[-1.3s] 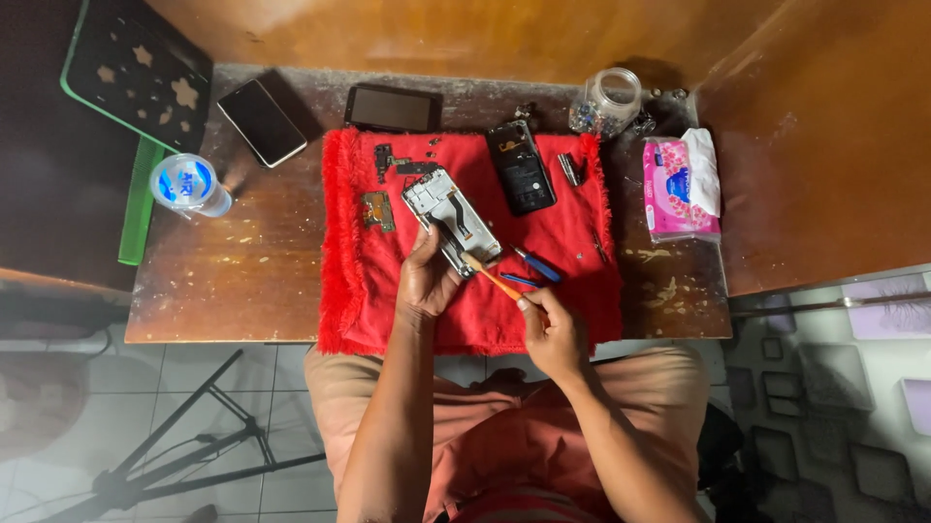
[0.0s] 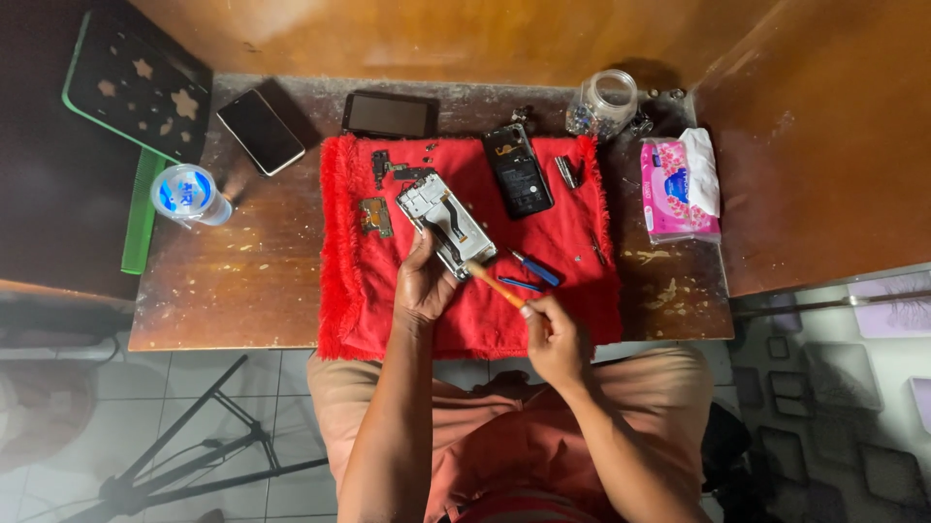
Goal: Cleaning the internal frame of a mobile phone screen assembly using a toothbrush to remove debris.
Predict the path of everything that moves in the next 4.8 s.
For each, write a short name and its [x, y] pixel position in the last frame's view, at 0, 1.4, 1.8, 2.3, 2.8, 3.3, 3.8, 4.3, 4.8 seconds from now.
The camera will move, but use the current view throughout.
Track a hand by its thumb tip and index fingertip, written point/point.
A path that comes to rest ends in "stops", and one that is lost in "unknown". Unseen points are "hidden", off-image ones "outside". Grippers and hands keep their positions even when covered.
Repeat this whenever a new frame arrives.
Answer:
orange toothbrush: [502, 289] [494, 295] [518, 278] [524, 270] [506, 281] [510, 283] [505, 242] [503, 246] [513, 262]
left hand: [428, 227]/[436, 211] [427, 232]/[432, 212] [427, 230]/[432, 208] [430, 226]/[436, 205] [432, 231]/[437, 210] [435, 233]/[441, 213] [446, 237]/[452, 213] [447, 239]/[453, 216] [439, 235]/[445, 214]
right hand: [529, 310]/[526, 315] [524, 316]/[520, 321] [539, 299]/[538, 304] [545, 293]/[543, 299] [534, 302]/[529, 308] [535, 302]/[531, 309] [524, 261]/[524, 270] [518, 268]/[517, 275] [530, 283]/[527, 291]

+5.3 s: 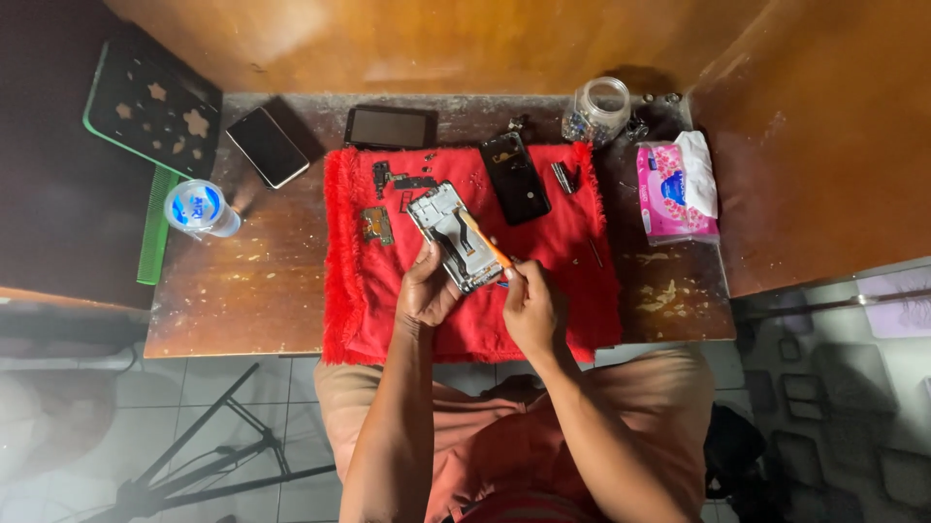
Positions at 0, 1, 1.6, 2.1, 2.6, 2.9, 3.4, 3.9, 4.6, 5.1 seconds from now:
orange toothbrush: [490, 245] [491, 259] [497, 286] [509, 269] [498, 298] [506, 295] [514, 289] [503, 286] [515, 276] [512, 283]
left hand: [439, 243]/[445, 219] [431, 245]/[436, 219] [433, 247]/[438, 223] [434, 245]/[435, 216] [466, 240]/[456, 233] [468, 235]/[455, 233] [472, 251]/[443, 232] [438, 243]/[439, 235] stops
right hand: [509, 272]/[506, 280] [508, 282]/[506, 292] [517, 309]/[517, 318] [528, 293]/[529, 299] [523, 315]/[523, 322] [529, 313]/[528, 317] [535, 311]/[535, 313] [524, 305]/[523, 304] [532, 295]/[529, 297] [525, 304]/[523, 305]

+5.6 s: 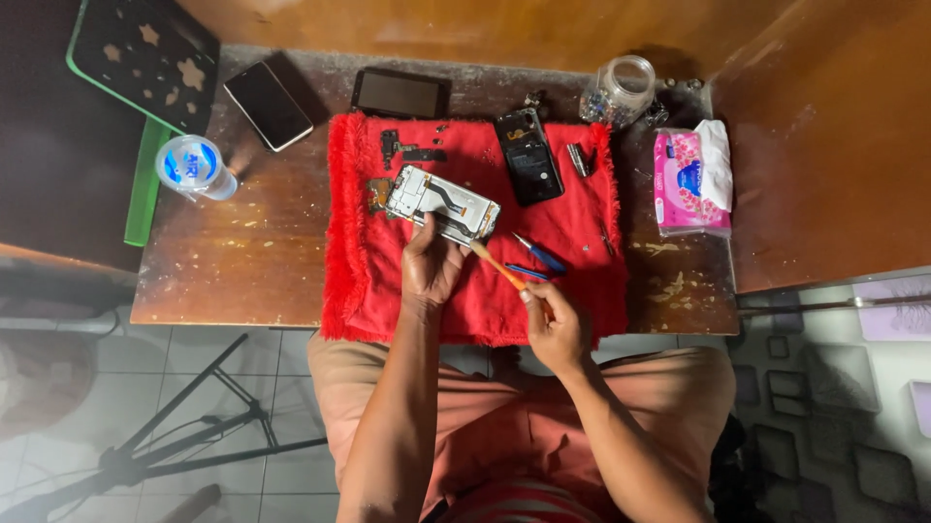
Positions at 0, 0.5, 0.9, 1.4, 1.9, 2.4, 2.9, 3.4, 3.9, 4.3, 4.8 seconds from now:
silver phone screen frame: [444, 206] [446, 208] [449, 209] [449, 207] [447, 207] [442, 214] [461, 221] [466, 219] [473, 218] stops
orange toothbrush: [503, 272] [513, 269] [520, 266] [508, 269] [502, 267] [507, 261] [521, 256] [503, 270] [527, 260] [498, 270] [520, 257]
left hand: [431, 215]/[436, 196] [434, 215]/[439, 199] [435, 215]/[441, 198] [438, 217]/[444, 202] [372, 220]/[429, 182] [364, 220]/[441, 178] [417, 246]/[437, 176] [418, 248]/[436, 178] [432, 256]/[452, 191] [435, 247]/[447, 198] [430, 239]/[443, 194]
right hand: [523, 291]/[523, 292] [540, 290]/[537, 293] [540, 285]/[537, 286] [530, 288]/[528, 289] [521, 285]/[521, 285] [524, 281]/[527, 280] [536, 281]/[537, 280] [524, 292]/[522, 294] [545, 285]/[539, 287] [517, 290]/[516, 293] [537, 283]/[531, 286]

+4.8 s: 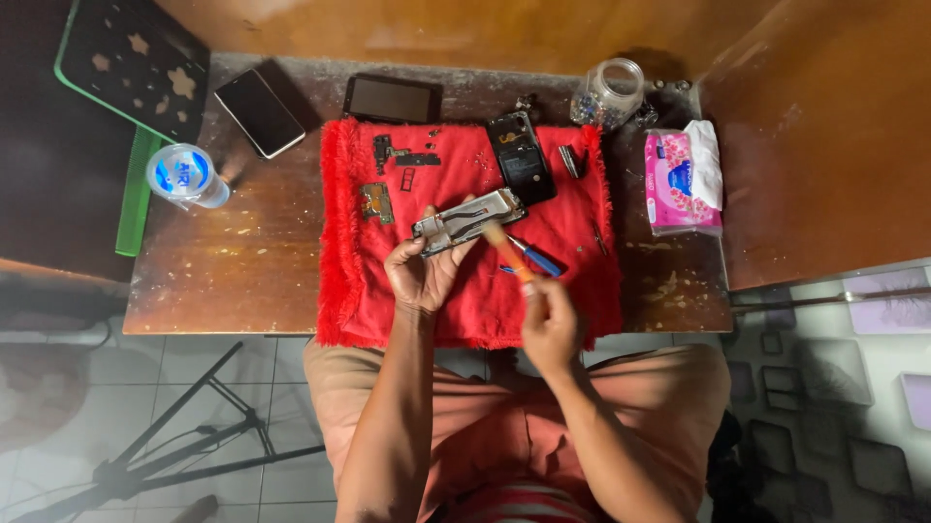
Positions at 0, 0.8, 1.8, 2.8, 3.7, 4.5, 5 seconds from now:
orange toothbrush: [514, 260] [522, 252] [545, 248] [497, 267] [512, 266] [508, 277] [545, 253]
left hand: [424, 244]/[435, 199] [428, 244]/[435, 205] [439, 255]/[438, 218] [435, 257]/[443, 212] [433, 259]/[441, 212] [443, 259]/[455, 211] [442, 242]/[444, 185]
right hand: [531, 286]/[525, 289] [538, 281]/[535, 280] [559, 275]/[557, 275] [520, 290]/[519, 288] [534, 293]/[529, 293] [532, 297]/[533, 305] [564, 280]/[560, 292]

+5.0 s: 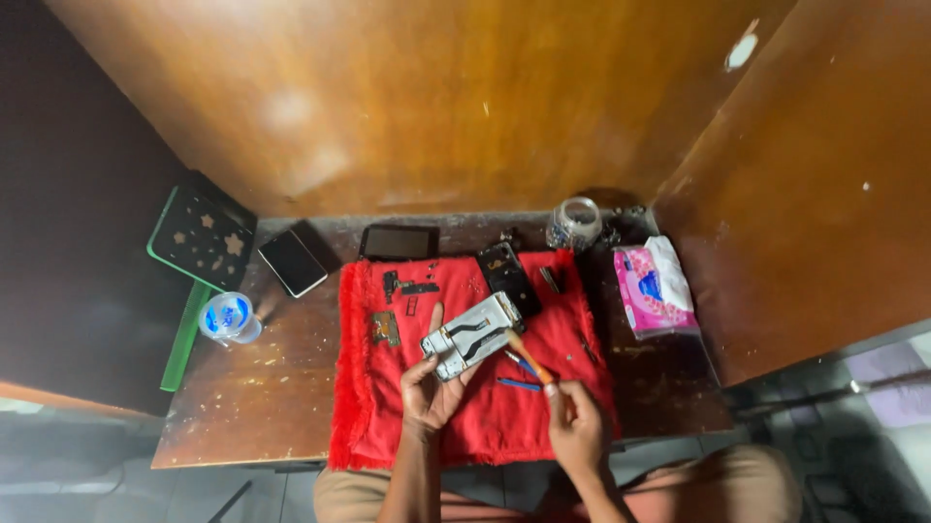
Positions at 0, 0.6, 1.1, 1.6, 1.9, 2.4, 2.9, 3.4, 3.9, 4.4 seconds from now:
orange toothbrush: [534, 365] [532, 370] [508, 383] [537, 359] [534, 362] [508, 379] [518, 369] [516, 367] [522, 365] [526, 367]
left hand: [438, 358]/[440, 310] [427, 343]/[447, 308] [429, 338]/[452, 307] [435, 336]/[456, 311] [432, 337]/[454, 311] stops
right hand: [553, 390]/[551, 402] [548, 394]/[546, 403] [526, 405]/[525, 412] [554, 385]/[551, 395] [545, 387]/[543, 392] [525, 398]/[525, 405] [534, 394]/[531, 402] [532, 393]/[529, 400] [537, 391]/[535, 395] [536, 389]/[538, 396]

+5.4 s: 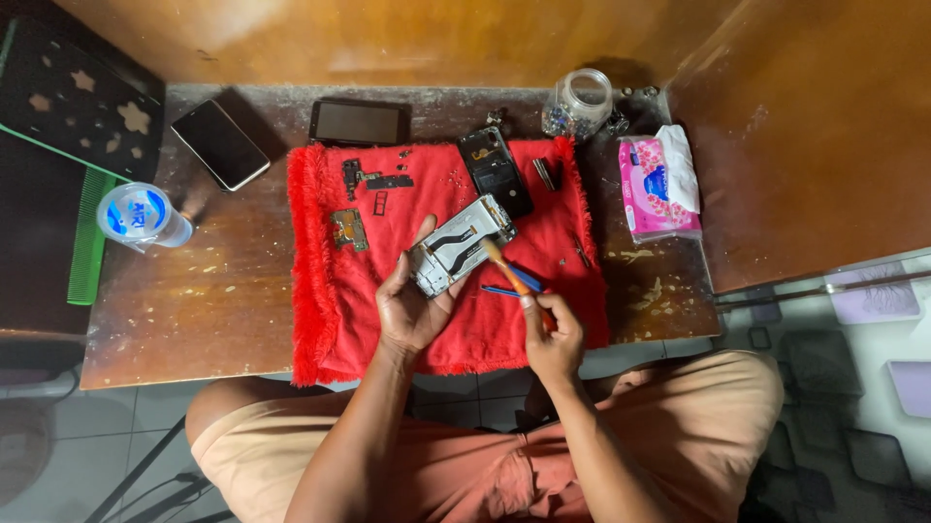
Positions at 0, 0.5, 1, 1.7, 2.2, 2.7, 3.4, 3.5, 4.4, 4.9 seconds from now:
orange toothbrush: [511, 276] [504, 282] [506, 281] [491, 291] [486, 292] [478, 304] [467, 303] [483, 294] [459, 299] [459, 292]
right hand: [524, 301]/[526, 305] [518, 304]/[524, 306] [524, 307]/[525, 311] [508, 310]/[510, 314] [505, 313]/[508, 317] [497, 320]/[502, 322] [489, 322]/[494, 323] [495, 318]/[498, 319] [478, 316]/[480, 319] [482, 310]/[486, 314]

